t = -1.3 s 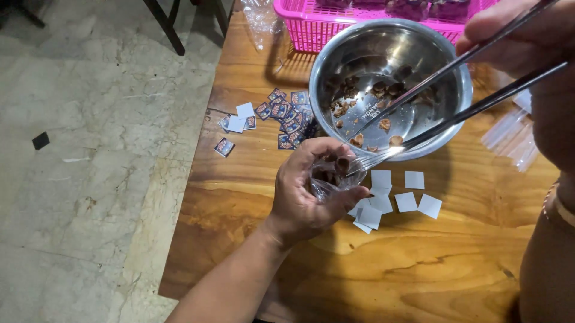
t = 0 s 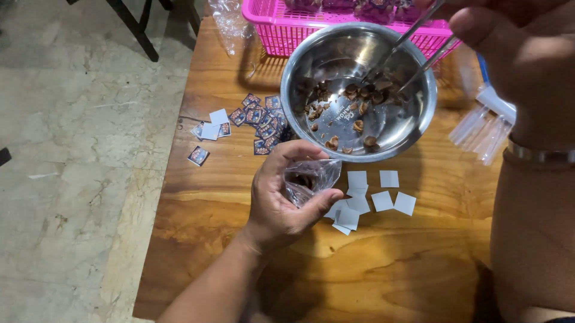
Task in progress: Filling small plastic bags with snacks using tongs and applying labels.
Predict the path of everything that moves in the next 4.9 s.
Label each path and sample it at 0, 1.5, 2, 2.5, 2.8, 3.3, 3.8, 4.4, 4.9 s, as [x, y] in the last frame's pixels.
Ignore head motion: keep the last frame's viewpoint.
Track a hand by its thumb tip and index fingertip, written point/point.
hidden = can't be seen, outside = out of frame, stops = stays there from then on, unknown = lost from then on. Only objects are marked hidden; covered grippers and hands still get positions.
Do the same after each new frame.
metal tongs: [418, 47] [448, 93] [429, 88] [411, 83] [313, 116] [291, 111] [286, 124] [413, 101] [413, 109]
small clear plastic snack bag: [310, 181] [320, 186] [295, 173] [209, 141] [208, 142] [213, 144] [221, 143] [260, 159] [293, 178]
left hand: [340, 193]/[318, 154] [347, 204]/[330, 160] [327, 185]/[304, 145] [241, 138]/[211, 110] [241, 138]/[210, 108] [246, 145]/[220, 111] [253, 144]/[224, 112] [291, 172]/[265, 124] [323, 194]/[301, 144]
right hand: [455, 13]/[457, 3] [543, 50]/[498, 22] unknown

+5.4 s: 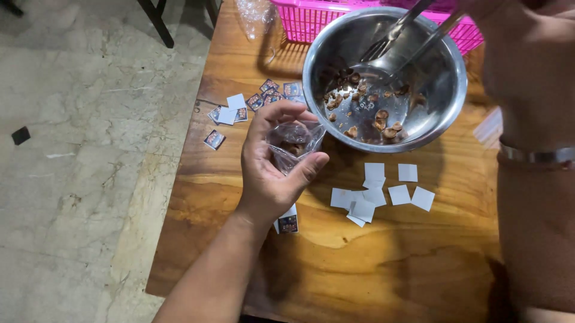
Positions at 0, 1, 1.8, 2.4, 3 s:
metal tongs: [420, 27] [430, 44] [442, 52] [432, 14] [374, 42]
small clear plastic snack bag: [293, 145] [308, 154] [303, 148] stops
left hand: [326, 153]/[300, 111] [337, 165]/[319, 122] [331, 159]/[312, 117] [333, 159]/[314, 116] [335, 160]/[317, 118]
right hand: [490, 9]/outside [391, 37]/outside [423, 82]/[434, 18] [448, 5]/outside [377, 31]/[378, 1]

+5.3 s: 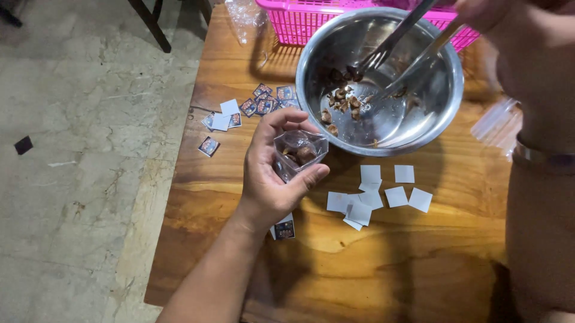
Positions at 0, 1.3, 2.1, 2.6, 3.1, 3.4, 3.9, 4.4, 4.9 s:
metal tongs: hidden [352, 71] [429, 42] [406, 43] [372, 44] [381, 59] [403, 51] [401, 75] [417, 52]
left hand: [326, 166]/[302, 118] [332, 171]/[313, 122] [330, 166]/[304, 115] [329, 163]/[304, 114] [328, 163]/[305, 115] [329, 164]/[306, 116] [330, 166]/[305, 118] [336, 173]/[311, 122] [330, 170]/[305, 119]

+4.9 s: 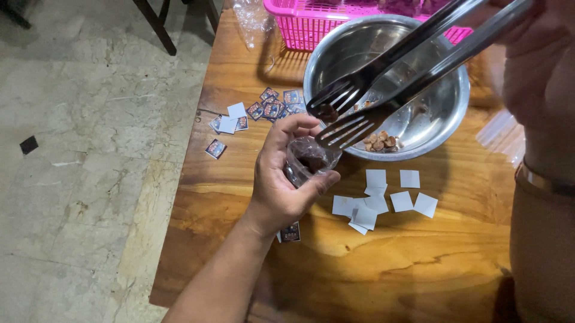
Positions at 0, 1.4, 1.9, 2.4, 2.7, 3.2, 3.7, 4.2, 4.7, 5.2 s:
metal tongs: [422, 58] [422, 54] [411, 76] [440, 38] [437, 41] [457, 22] [433, 57] [406, 61] [445, 49] [448, 63]
left hand: [336, 174]/[312, 123] [340, 175]/[318, 126] [340, 177]/[316, 126] [336, 173]/[314, 126] [339, 174]/[317, 128] [339, 176]/[319, 129] stops
right hand: outside/[519, 18] outside [487, 10]/[457, 21] outside/[539, 10] outside outside [436, 12]/outside [399, 33]/outside outside [541, 2]/outside

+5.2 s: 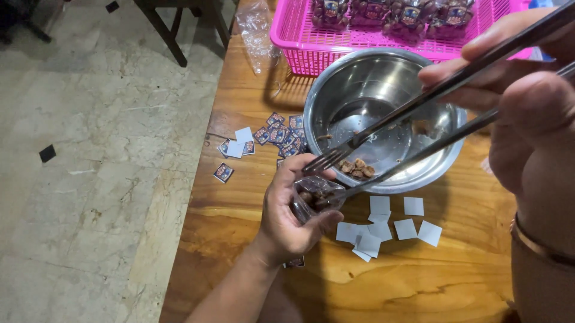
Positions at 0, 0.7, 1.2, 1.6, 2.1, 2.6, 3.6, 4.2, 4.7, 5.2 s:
metal tongs: [440, 112] [399, 85] [430, 77] [414, 91] [430, 81] [420, 114] [436, 89] [434, 114] [442, 80] [392, 105]
left hand: [340, 215]/[321, 165] [331, 204]/[311, 157] [331, 204]/[312, 158] [331, 203]/[312, 157] [332, 204]/[313, 158] [337, 210]/[317, 161] [341, 215]/[322, 166] [337, 214]/[319, 162] [331, 216]/[313, 164] [332, 216]/[317, 167]
right hand: [525, 70]/[480, 45] [395, 57]/[434, 30] [437, 37]/[477, 6] [407, 60]/[443, 30] [459, 23]/[490, 20] [465, 72]/[455, 55] [405, 99]/[455, 26] [515, 71]/[480, 50] [434, 83]/[485, 5] [353, 128]/[388, 64]

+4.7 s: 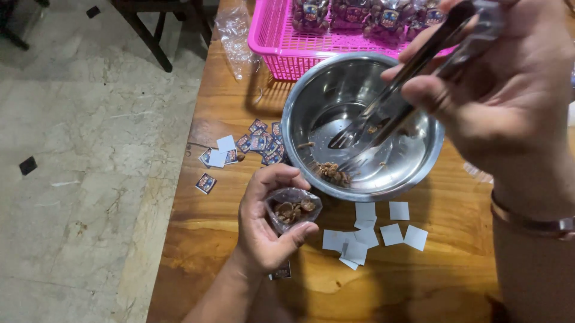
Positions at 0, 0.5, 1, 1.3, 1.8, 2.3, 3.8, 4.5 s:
metal tongs: [413, 90] [362, 118] [356, 130] [408, 94] [409, 134] [415, 83] [389, 141] [389, 141]
small clear plastic snack bag: [292, 210] [295, 211] [295, 212] [298, 211] [294, 212] [262, 201] [369, 292] [357, 288]
left hand: [314, 227]/[294, 174] [314, 227]/[298, 177] [314, 227]/[298, 176] [317, 227]/[299, 176] [316, 230]/[296, 172] [235, 203]/[275, 162] [359, 282]/[352, 277] [363, 275]/[356, 271]
right hand: [409, 90]/[455, 11] [330, 138]/[362, 72] [325, 142]/[354, 85] [375, 98]/[458, 21] [444, 114]/[432, 73] [476, 31]/[445, 31] [391, 276]/[374, 263] [397, 260]/[370, 283]

